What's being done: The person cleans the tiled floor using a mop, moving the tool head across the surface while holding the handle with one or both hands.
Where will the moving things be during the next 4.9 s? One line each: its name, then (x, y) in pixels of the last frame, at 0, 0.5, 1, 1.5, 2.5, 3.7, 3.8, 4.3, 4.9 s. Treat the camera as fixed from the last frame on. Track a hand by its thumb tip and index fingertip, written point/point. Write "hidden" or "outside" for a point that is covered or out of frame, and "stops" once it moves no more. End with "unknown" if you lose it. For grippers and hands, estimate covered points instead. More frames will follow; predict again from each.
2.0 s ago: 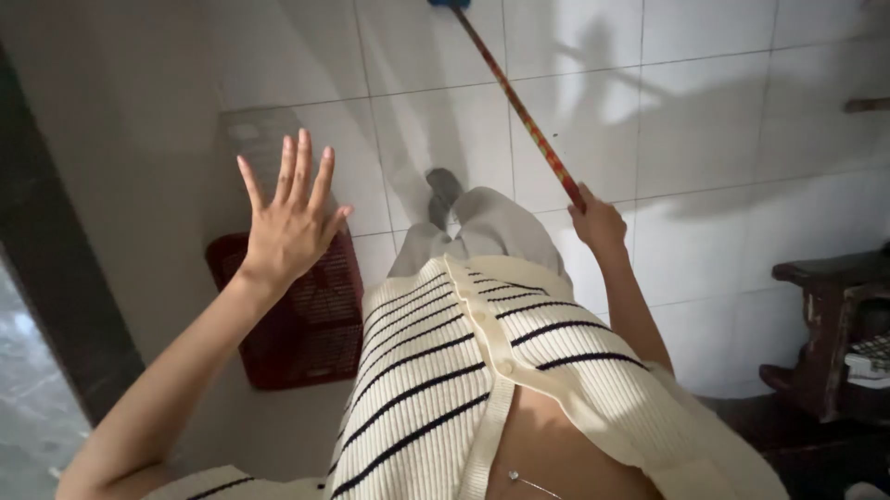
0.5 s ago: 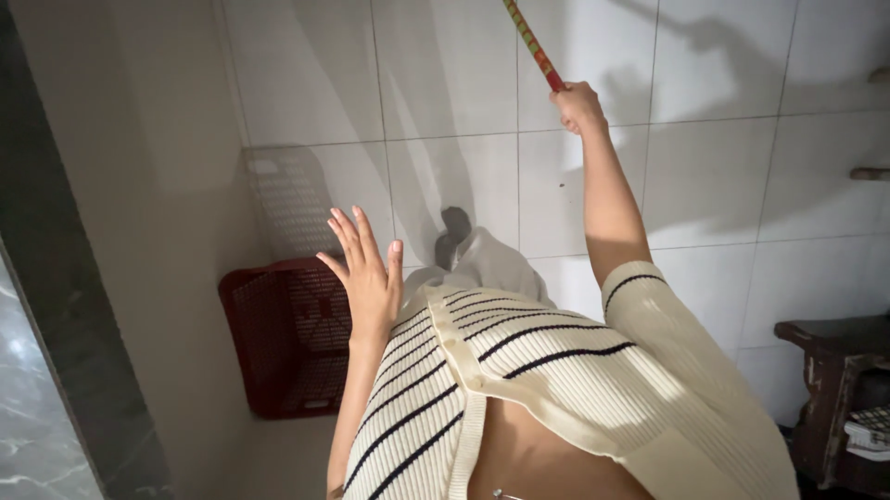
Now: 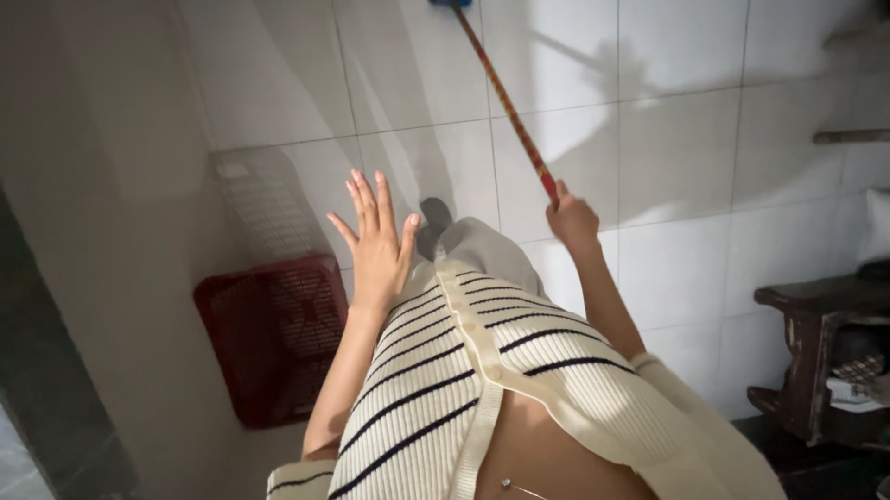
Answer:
mop with red-yellow handle and black head: (494, 78) (490, 135) (491, 50) (495, 57) (448, 155) (511, 176) (514, 192) (496, 183) (535, 91)
left hand: (417, 216)/(377, 174) (418, 220)/(379, 177) (399, 216)/(356, 179) (398, 228)/(359, 189) (399, 257)/(365, 212) (429, 258)/(398, 212) (432, 260)/(399, 214) (426, 263)/(392, 218) (419, 278)/(382, 235)
right hand: (550, 205)/(558, 184) (550, 242)/(561, 217) (521, 163)/(526, 139) (532, 168)/(535, 138) (516, 263)/(527, 243) (598, 290)/(610, 301) (596, 300)/(604, 280) (573, 297)/(574, 279) (570, 165)/(573, 153)

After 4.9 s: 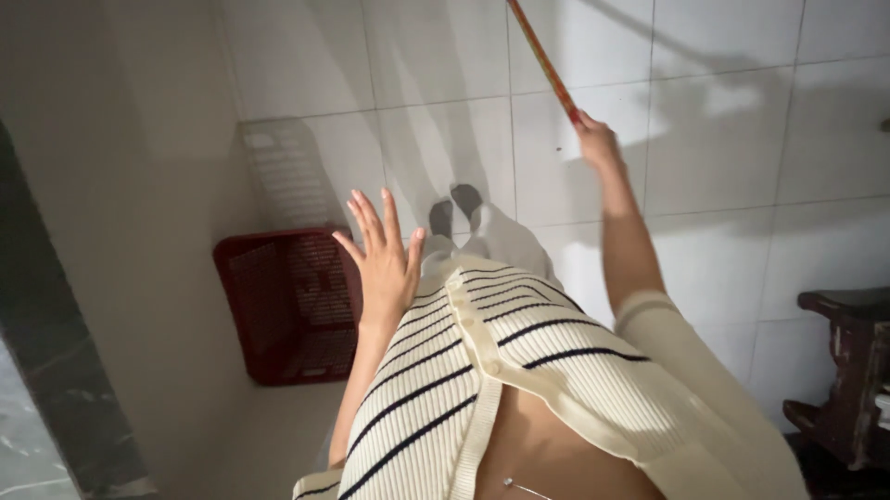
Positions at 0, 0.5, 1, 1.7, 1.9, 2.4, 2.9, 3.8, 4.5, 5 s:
mop with red-yellow handle and black head: (534, 44) (519, 55) (490, 158) (465, 99) (453, 70) (462, 77) (476, 114) (438, 7) (463, 115) (424, 83)
left hand: (422, 232)/(383, 192) (424, 228)/(385, 190) (430, 230)/(391, 187) (426, 230)/(386, 189) (425, 230)/(385, 191) (424, 227)/(381, 191) (409, 227)/(363, 196) (388, 246)/(341, 224) (398, 228)/(349, 201) (395, 233)/(345, 211)
right hand: (575, 118)/(578, 106) (574, 160)/(570, 127) (594, 275)/(570, 232) (553, 201)/(532, 165) (530, 173)/(513, 140) (562, 183)/(539, 147) (605, 213)/(578, 178) (510, 86)/(495, 46) (612, 199)/(572, 161) (547, 163)/(521, 126)

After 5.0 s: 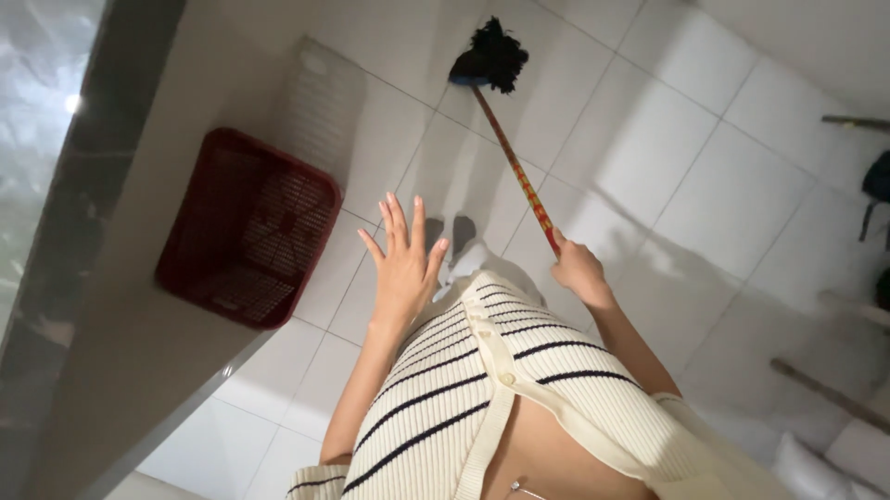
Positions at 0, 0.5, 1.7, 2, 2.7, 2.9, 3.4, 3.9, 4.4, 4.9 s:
mop with red-yellow handle and black head: (508, 150) (500, 81) (505, 248) (500, 242) (509, 219) (520, 229) (481, 293) (479, 248) (480, 250) (518, 253)
left hand: (446, 242)/(415, 201) (445, 239)/(415, 200) (425, 306)/(403, 260) (431, 318)/(409, 275) (445, 343)/(417, 295) (443, 352)/(412, 305) (427, 404)/(401, 353) (406, 386)/(378, 339) (411, 388)/(386, 339) (419, 387)/(396, 336)
right hand: (564, 265)/(558, 226) (555, 175)/(552, 151) (563, 375)/(569, 334) (558, 363)/(565, 329) (542, 320)/(543, 286) (543, 328)/(550, 292) (538, 428)/(541, 386) (520, 330)/(520, 303) (522, 335)/(522, 308) (546, 310)/(550, 292)

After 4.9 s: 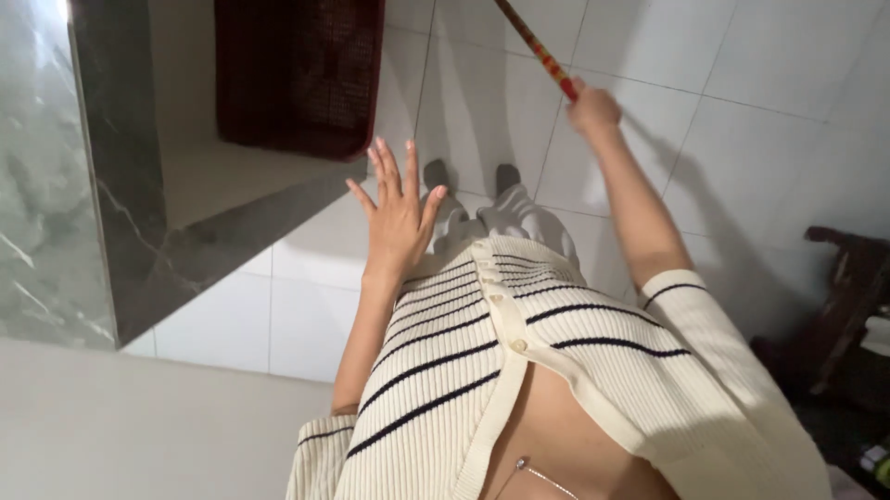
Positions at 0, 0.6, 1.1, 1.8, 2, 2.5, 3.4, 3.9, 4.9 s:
mop with red-yellow handle and black head: (528, 36) (554, 91) (548, 130) (504, 35) (452, 56) (438, 91) (458, 145) (469, 90) (509, 85)
left hand: (443, 189)/(407, 143) (431, 178)/(399, 132) (440, 182)/(410, 139) (456, 203)/(438, 148) (470, 200)/(472, 143) (470, 178)/(452, 169) (492, 180)/(467, 222) (444, 170)/(461, 165) (443, 184)/(437, 132)
right hand: (569, 99)/(572, 78) (622, 202)/(633, 182) (600, 252)/(614, 230) (537, 142)/(541, 122) (472, 126)/(455, 124) (433, 170)/(433, 133) (419, 132)/(417, 126) (463, 114)/(451, 106) (511, 178)/(520, 151)

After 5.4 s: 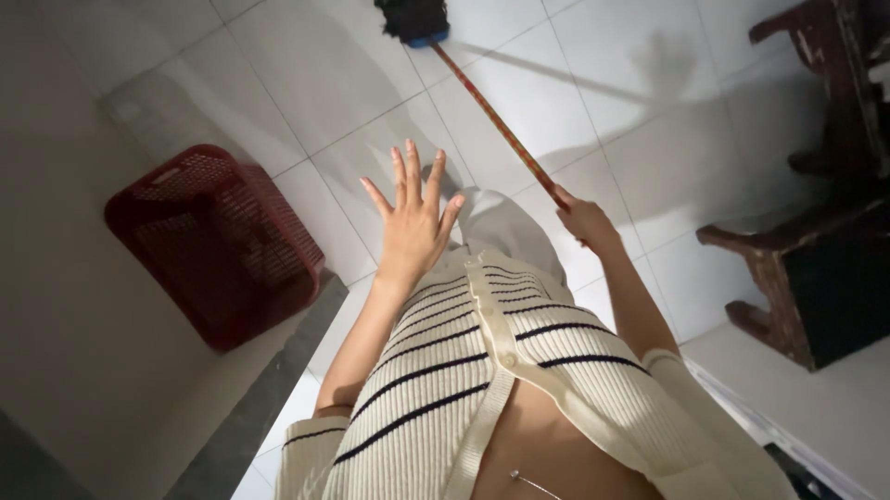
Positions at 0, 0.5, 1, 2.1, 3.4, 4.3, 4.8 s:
mop with red-yellow handle and black head: (487, 108) (510, 108) (529, 4) outside (567, 102) outside outside
left hand: (462, 199)/(439, 153) (469, 199)/(441, 154) (500, 149)/(464, 109) (515, 136)/(473, 106) (507, 154)/(472, 114) (515, 136)/(473, 107) (506, 147)/(464, 123)
right hand: (557, 211)/(555, 183) (584, 224)/(588, 206) (586, 98)/(588, 80) (598, 33)/(602, 20) (670, 215)/(672, 195) (658, 20)/(659, 10) outside

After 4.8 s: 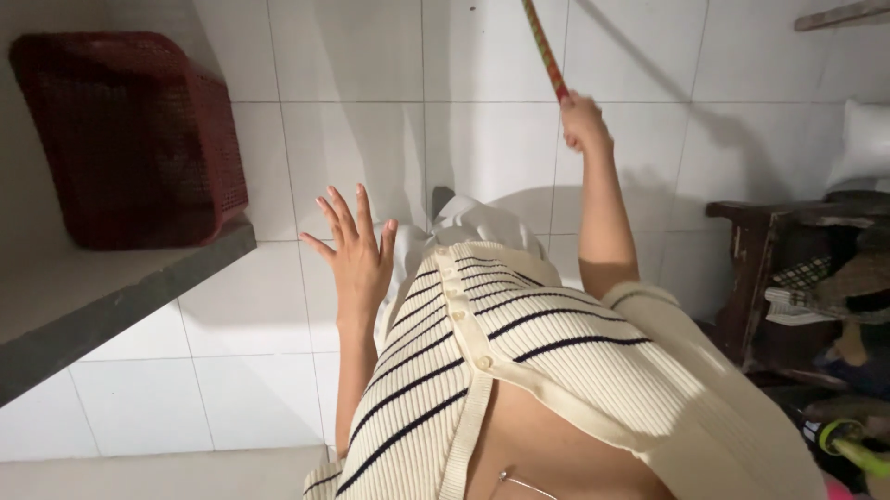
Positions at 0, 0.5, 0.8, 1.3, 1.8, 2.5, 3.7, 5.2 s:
mop with red-yellow handle and black head: (541, 39) (531, 60) (535, 51) (530, 67) (519, 71) (497, 130) (507, 55) (499, 70)
left hand: (393, 223)/(359, 189) (399, 219)/(364, 179) (396, 228)/(361, 189) (396, 230)/(365, 188) (400, 238)/(373, 194) (401, 230)/(381, 181) (385, 210)/(358, 166) (385, 223)/(361, 179)
right hand: (567, 97)/(562, 99) (556, 119)/(557, 113) (558, 115)/(562, 106) (554, 133)/(550, 135) (545, 123)/(547, 126) (529, 263)/(537, 244) (520, 143)/(532, 130) (522, 160)/(531, 143)

